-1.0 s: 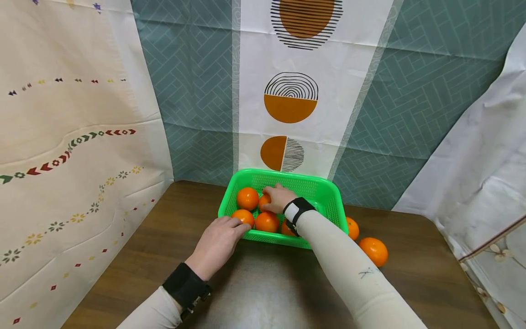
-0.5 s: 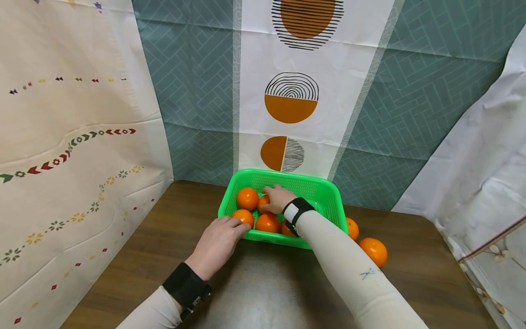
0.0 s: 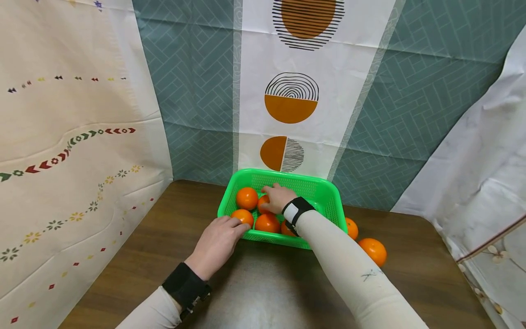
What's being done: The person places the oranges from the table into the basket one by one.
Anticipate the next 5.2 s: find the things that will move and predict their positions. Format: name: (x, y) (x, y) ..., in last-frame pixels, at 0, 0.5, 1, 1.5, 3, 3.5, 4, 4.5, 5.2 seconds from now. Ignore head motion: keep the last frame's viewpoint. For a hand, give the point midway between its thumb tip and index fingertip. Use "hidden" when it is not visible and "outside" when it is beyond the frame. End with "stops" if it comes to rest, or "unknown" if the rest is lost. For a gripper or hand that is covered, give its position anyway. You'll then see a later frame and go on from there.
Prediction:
right hand: (259, 199) (261, 197) (264, 197) (269, 200) (289, 220) (304, 225) (320, 233) (337, 237) (357, 241)

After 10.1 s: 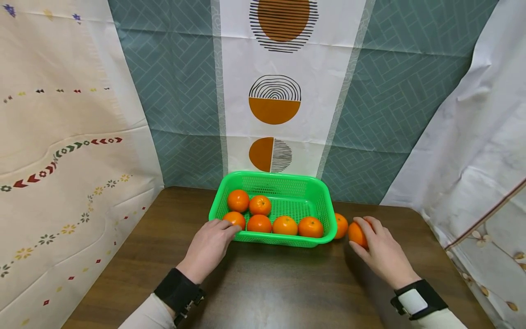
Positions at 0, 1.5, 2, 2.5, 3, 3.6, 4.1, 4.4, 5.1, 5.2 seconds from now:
orange: (361, 235) (347, 215) (336, 211) (329, 208) (322, 205) (315, 204) (309, 203) (307, 201) (296, 201) (295, 201)
right hand: (351, 232) (337, 214) (326, 209) (320, 207) (312, 206) (305, 204) (299, 203) (296, 203) (285, 201) (284, 201)

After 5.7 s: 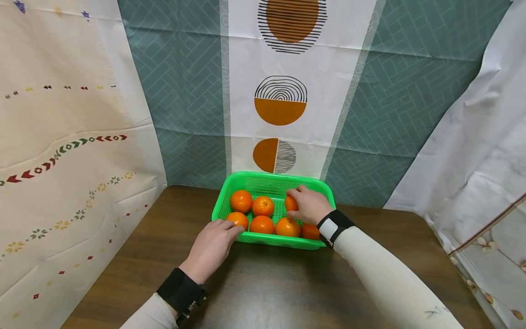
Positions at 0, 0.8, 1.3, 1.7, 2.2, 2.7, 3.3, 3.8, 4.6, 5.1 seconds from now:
orange: (295, 204) (288, 204) (286, 206) (285, 208) (284, 209) (284, 209) (284, 208) (284, 207) (282, 199) (285, 201)

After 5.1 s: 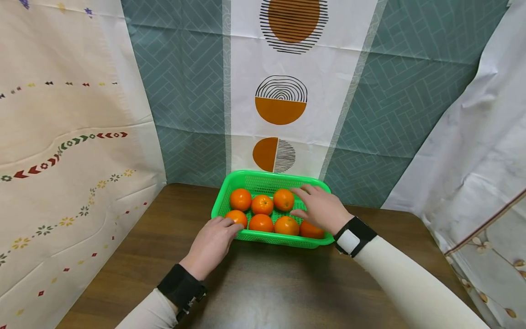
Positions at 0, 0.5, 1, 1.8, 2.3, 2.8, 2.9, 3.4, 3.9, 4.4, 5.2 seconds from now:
right hand: (290, 203) (299, 209) (300, 217) (317, 220) (333, 216) (343, 216) (345, 217) (345, 221) (337, 224) (334, 225) (326, 227)

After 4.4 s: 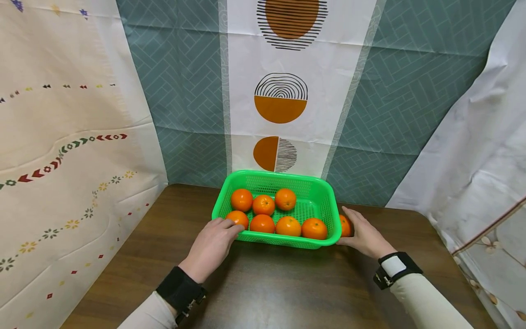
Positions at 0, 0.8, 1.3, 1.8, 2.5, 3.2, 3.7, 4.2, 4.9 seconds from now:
orange: (342, 227) (340, 227) (339, 228) (339, 228) (339, 228) (346, 227) (352, 225) (354, 224) (353, 220)
right hand: (336, 225) (329, 227) (329, 226) (330, 226) (330, 226) (339, 226) (344, 224) (347, 222) (345, 219)

